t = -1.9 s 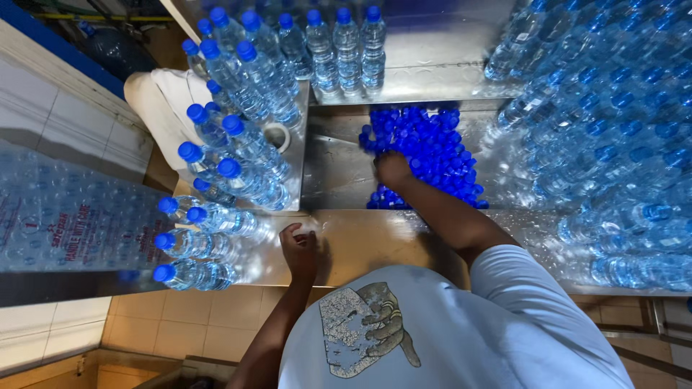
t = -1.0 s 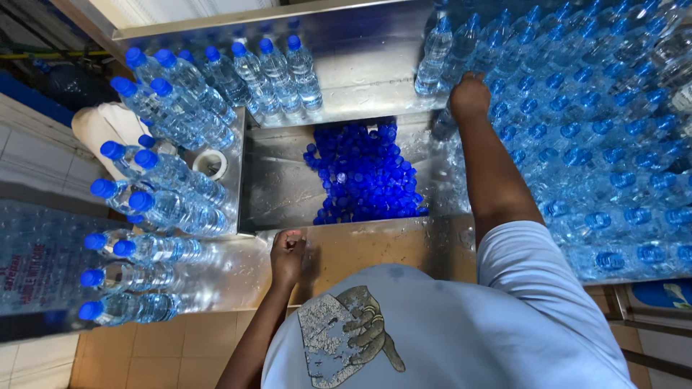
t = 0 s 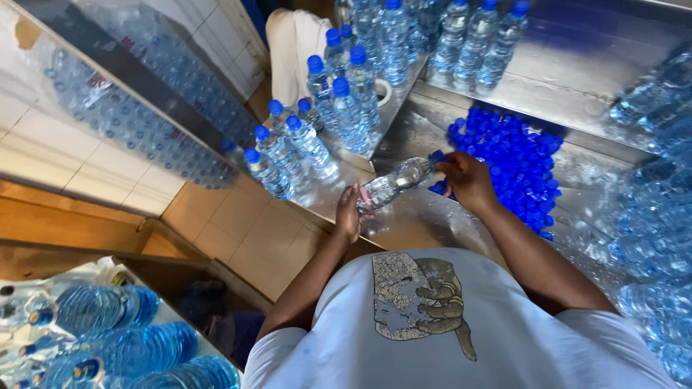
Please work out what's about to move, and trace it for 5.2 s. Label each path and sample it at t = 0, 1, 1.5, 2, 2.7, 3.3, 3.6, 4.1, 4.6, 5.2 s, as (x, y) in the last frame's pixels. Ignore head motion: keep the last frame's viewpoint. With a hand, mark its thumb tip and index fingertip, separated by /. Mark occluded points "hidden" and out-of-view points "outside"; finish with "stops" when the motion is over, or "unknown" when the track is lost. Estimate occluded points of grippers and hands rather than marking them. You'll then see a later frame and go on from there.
small clear water bottle: (398, 180) (351, 197) (314, 183) (298, 169) stops
small clear water bottle: hidden hidden hidden hidden (630, 91) (600, 107) (436, 184) (386, 212) (355, 205) (332, 173)
blue bottle cap: (437, 159) (387, 178) (312, 165) (282, 148) stops
blue bottle cap: hidden hidden hidden hidden hidden hidden (477, 172) (435, 179) (398, 185) (327, 151)
left hand: (354, 183)/(362, 191) (324, 191)/(330, 201) (329, 205)/(310, 196) (332, 198)/(322, 187) (371, 186)/(370, 181) (412, 189)/(411, 188) (379, 173)/(395, 189) (346, 203)/(352, 206) (320, 202)/(324, 203) (342, 186)/(339, 175)
right hand: (438, 164)/(439, 161) (393, 168)/(399, 173) (314, 177)/(324, 167) (380, 188)/(383, 180) (638, 78)/(675, 57) (601, 97)/(616, 85) (475, 156)/(461, 156) (418, 186)/(426, 186) (399, 170)/(413, 189) (322, 160)/(337, 145)

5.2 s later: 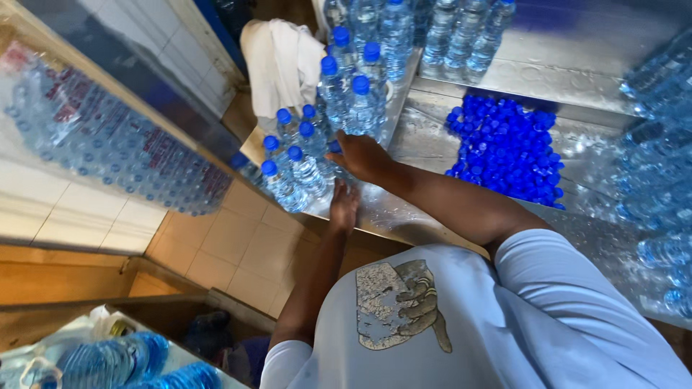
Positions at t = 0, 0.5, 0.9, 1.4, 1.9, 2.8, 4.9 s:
small clear water bottle: (342, 170) (332, 156) stops
small clear water bottle: hidden hidden hidden (688, 231) (619, 194) (473, 176) outside
blue bottle cap: (335, 147) (320, 136) stops
left hand: (344, 184)/(338, 173) (354, 195)/(353, 190) (387, 177)/(389, 175) (454, 168)/(457, 167) (450, 171)/(455, 168) (469, 202)/(456, 162) (584, 15)/outside
right hand: (328, 158)/(339, 140) (435, 120)/(430, 117) (494, 127)/(488, 128) outside (590, 183)/(606, 181) (424, 159)/(434, 148) outside

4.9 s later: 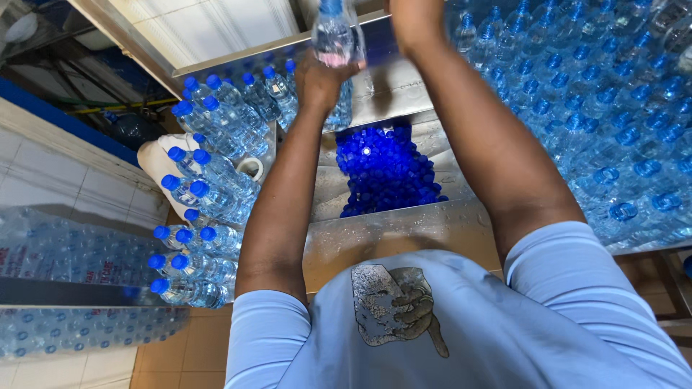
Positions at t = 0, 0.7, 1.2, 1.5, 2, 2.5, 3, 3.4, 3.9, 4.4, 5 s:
small clear water bottle: (336, 38) (338, 202) (314, 244) (291, 261) (266, 266) (265, 243) (254, 247) stops
small clear water bottle: hidden hidden hidden hidden hidden hidden hidden hidden (502, 166) (400, 197) (332, 245)
blue bottle cap: (331, 5) (315, 131) (306, 204) (301, 242) (284, 254) (241, 231) (226, 238) stops
blue bottle cap: hidden hidden hidden hidden hidden hidden hidden hidden hidden (438, 184) (357, 218)
left hand: (363, 65)/(331, 53) (358, 196)/(348, 191) (338, 245)/(329, 228) (316, 263)/(312, 248) (294, 258)/(286, 246) (294, 249)/(262, 243) (293, 256)/(262, 263) (345, 229)/(332, 224) (398, 206)/(393, 196) (352, 194)/(375, 201) (303, 249)/(312, 253)
right hand: outside (366, 159)/(368, 169) (343, 214)/(356, 208) (327, 239)/(328, 224) (301, 233)/(322, 245) (285, 216)/(297, 207) (354, 189)/(356, 186) (423, 159)/(422, 156) (507, 140)/(514, 130) (439, 170)/(431, 165) (362, 195)/(369, 199)

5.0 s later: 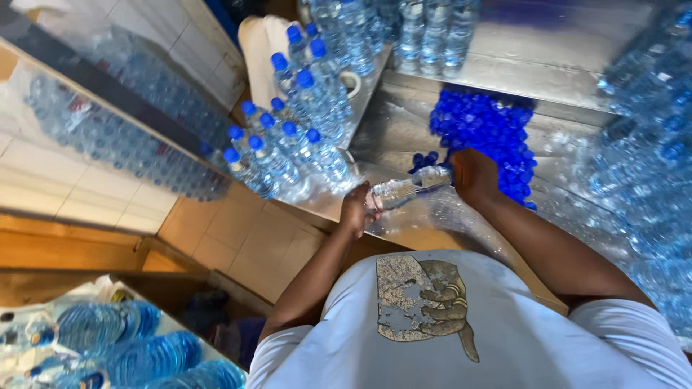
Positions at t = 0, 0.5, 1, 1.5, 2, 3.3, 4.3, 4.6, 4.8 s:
small clear water bottle: (409, 188) (342, 187) (296, 185) (289, 167) stops
small clear water bottle: hidden hidden hidden hidden (686, 208) (389, 192) (269, 198) (269, 181) (269, 181)
blue bottle cap: (451, 174) (378, 170) (283, 171) (270, 147) stops
blue bottle cap: hidden hidden hidden hidden hidden (430, 175) (254, 185) (247, 162) (247, 162)
left hand: (367, 181)/(372, 189) (322, 193)/(319, 189) (328, 197)/(295, 187) (324, 192)/(291, 193) (392, 192)/(384, 182) (346, 178)/(351, 189) (301, 205)/(271, 193) (309, 199)/(278, 191) (306, 205)/(275, 205)
right hand: (450, 157)/(453, 164) (392, 161)/(400, 176) (334, 127)/(348, 135) (413, 165)/(417, 161) outside (429, 165)/(429, 161) (253, 193)/(278, 184) (362, 185)/(370, 189) (424, 161)/(426, 161)

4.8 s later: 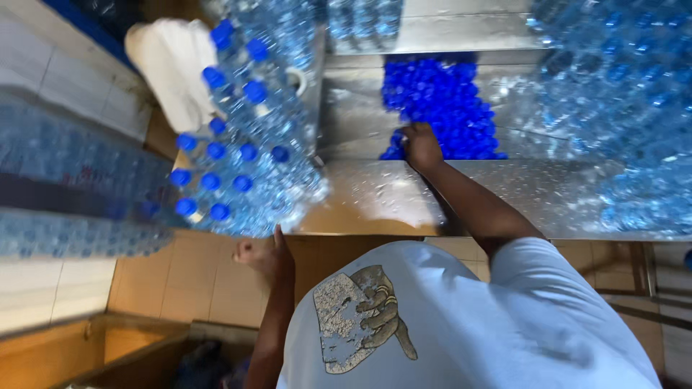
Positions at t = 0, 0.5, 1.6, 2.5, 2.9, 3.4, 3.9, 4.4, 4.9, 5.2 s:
small clear water bottle: hidden hidden (461, 131) (351, 176) (340, 198) (335, 201) (298, 192) (291, 197) stops
blue bottle cap: hidden (501, 101) (534, 101) (388, 139) (378, 176) (370, 176) (282, 173) (268, 185) stops
left hand: (284, 225)/(250, 237) (362, 184)/(357, 177) (365, 144)/(386, 149) (295, 192)/(305, 193) (293, 202)/(294, 201) (326, 217)/(298, 204) (320, 205)/(290, 205) (332, 222)/(317, 224) (374, 182)/(371, 183) (382, 178)/(380, 177)
right hand: (392, 141)/(393, 140) (488, 106)/(483, 92) (477, 100)/(488, 95) (379, 132)/(374, 128) (367, 151)/(370, 152) (362, 148)/(367, 164) (308, 140)/(316, 133) (416, 153)/(410, 156) (594, 35)/(618, 17) (577, 45)/(584, 24)

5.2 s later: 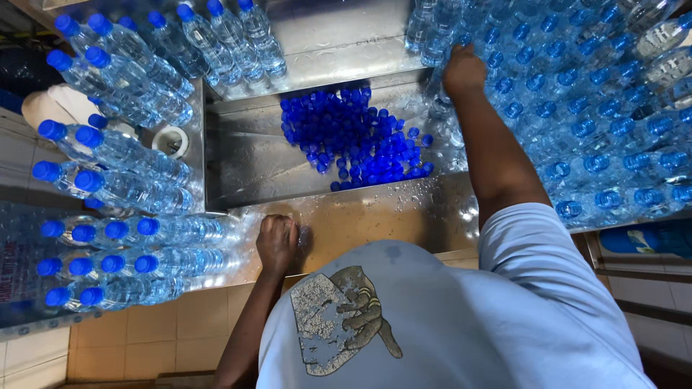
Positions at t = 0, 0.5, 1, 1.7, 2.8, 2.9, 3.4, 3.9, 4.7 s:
small clear water bottle: (443, 95) (309, 189) (294, 220) (246, 265) (175, 296) stops
blue bottle cap: hidden (342, 170) (319, 187) (277, 223) (135, 303) stops
pile of blue bottle caps: (355, 136) (355, 136) (355, 136) (355, 136) (355, 136) (354, 145) (376, 136) (393, 143) (393, 143)
left hand: (292, 223)/(290, 222) (260, 196)/(278, 193) (254, 232)/(260, 233) (239, 299)/(215, 297) (258, 277)/(242, 279) (265, 271)/(251, 267) (276, 256)/(269, 255) (310, 188)/(290, 177) (329, 179)/(320, 166)
right hand: (455, 67)/(458, 46) (342, 153)/(334, 150) (311, 179)/(322, 178) (263, 209)/(280, 221) (311, 177)/(308, 159) (289, 173)/(278, 157) (314, 130)/(309, 115) (367, 136)/(369, 128) (443, 52)/(455, 47)

